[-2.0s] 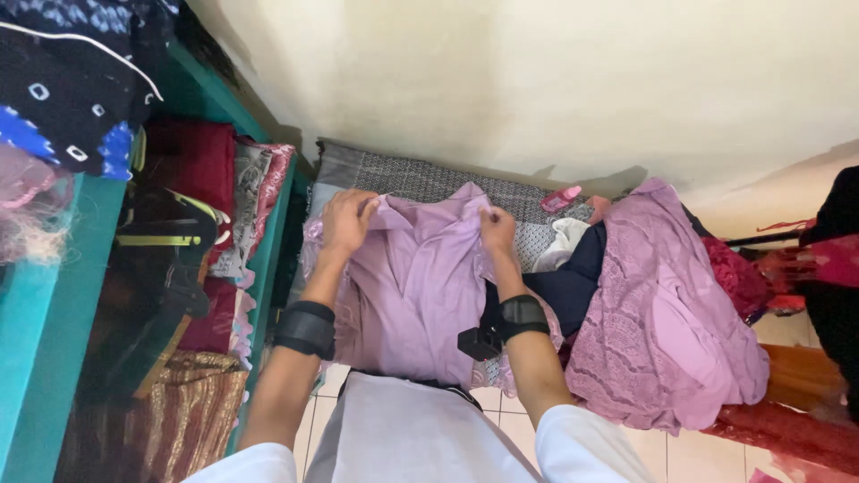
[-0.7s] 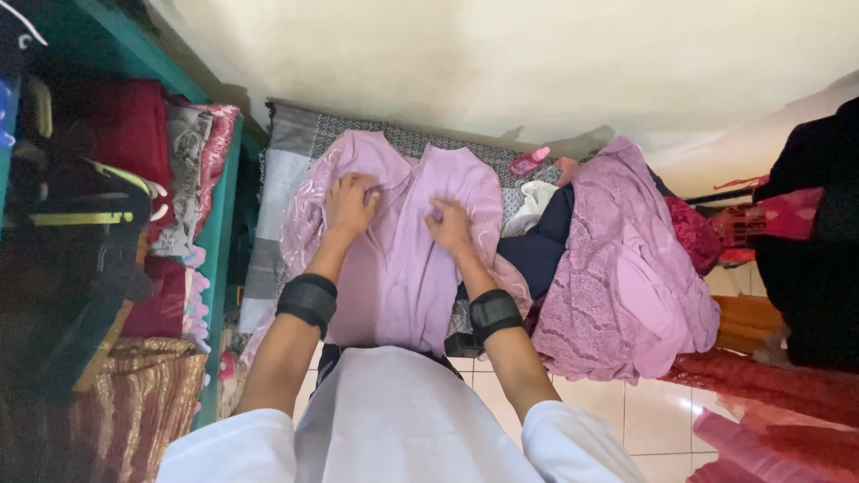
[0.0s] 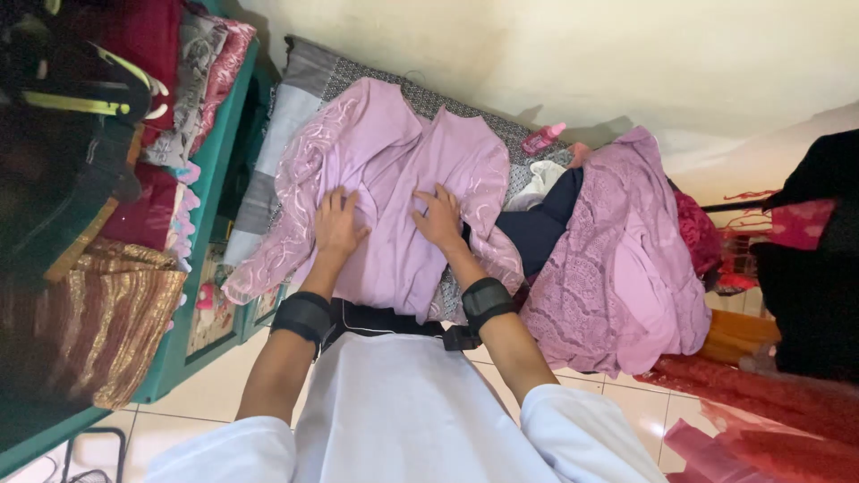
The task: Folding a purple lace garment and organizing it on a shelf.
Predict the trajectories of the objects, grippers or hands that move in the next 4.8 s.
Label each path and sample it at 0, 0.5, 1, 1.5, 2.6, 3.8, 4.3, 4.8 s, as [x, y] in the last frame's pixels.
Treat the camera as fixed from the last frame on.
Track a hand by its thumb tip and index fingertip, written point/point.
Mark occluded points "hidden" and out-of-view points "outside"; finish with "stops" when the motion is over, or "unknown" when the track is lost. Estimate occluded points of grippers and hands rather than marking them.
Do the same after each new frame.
lilac garment with lace sleeves: [391, 208] [377, 206] [369, 210] [369, 206] [369, 216] stops
left hand: [368, 229]/[354, 191] [364, 241]/[356, 206] [365, 257]/[344, 210] [367, 246]/[336, 192] [366, 252]/[347, 190] [366, 257]/[342, 198] stops
right hand: [413, 213]/[415, 191] [378, 232]/[381, 216] [369, 237]/[375, 231] [373, 234]/[376, 230] [372, 245]/[377, 238] [370, 245]/[378, 230] [368, 242]/[377, 234] [368, 245]/[374, 236]

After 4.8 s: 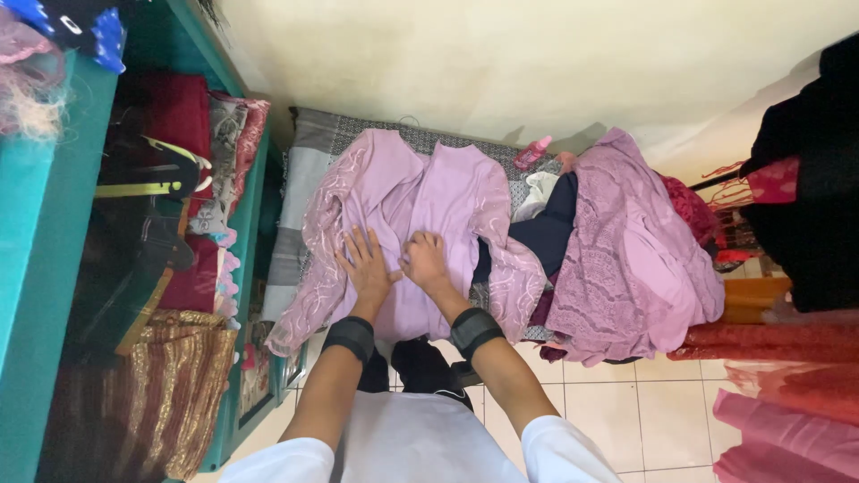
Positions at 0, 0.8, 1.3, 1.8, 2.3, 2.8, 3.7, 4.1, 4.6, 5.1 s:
lilac garment with lace sleeves: [399, 235] [400, 235] [400, 232] [406, 234] [406, 232] [406, 227] [414, 217] [419, 227] [403, 304] [410, 397]
thin wire hanger: hidden hidden hidden hidden hidden hidden [453, 99] [485, 106] [469, 162] [452, 325]
left hand: [403, 276]/[366, 228] [406, 277]/[365, 227] [406, 271]/[366, 217] [406, 273]/[360, 214] [406, 271]/[359, 214] [402, 272]/[363, 208] [385, 284]/[353, 214] [385, 209]/[329, 158] [392, 264]/[388, 248] [370, 319]/[376, 284]
right hand: [401, 263]/[405, 255] [402, 263]/[403, 256] [407, 253]/[407, 252] [413, 221]/[412, 217] [434, 159]/[436, 154] [432, 159]/[435, 156] [449, 89]/[454, 81] [486, 76]/[496, 58] [479, 140]/[493, 126] [477, 303]/[487, 282]

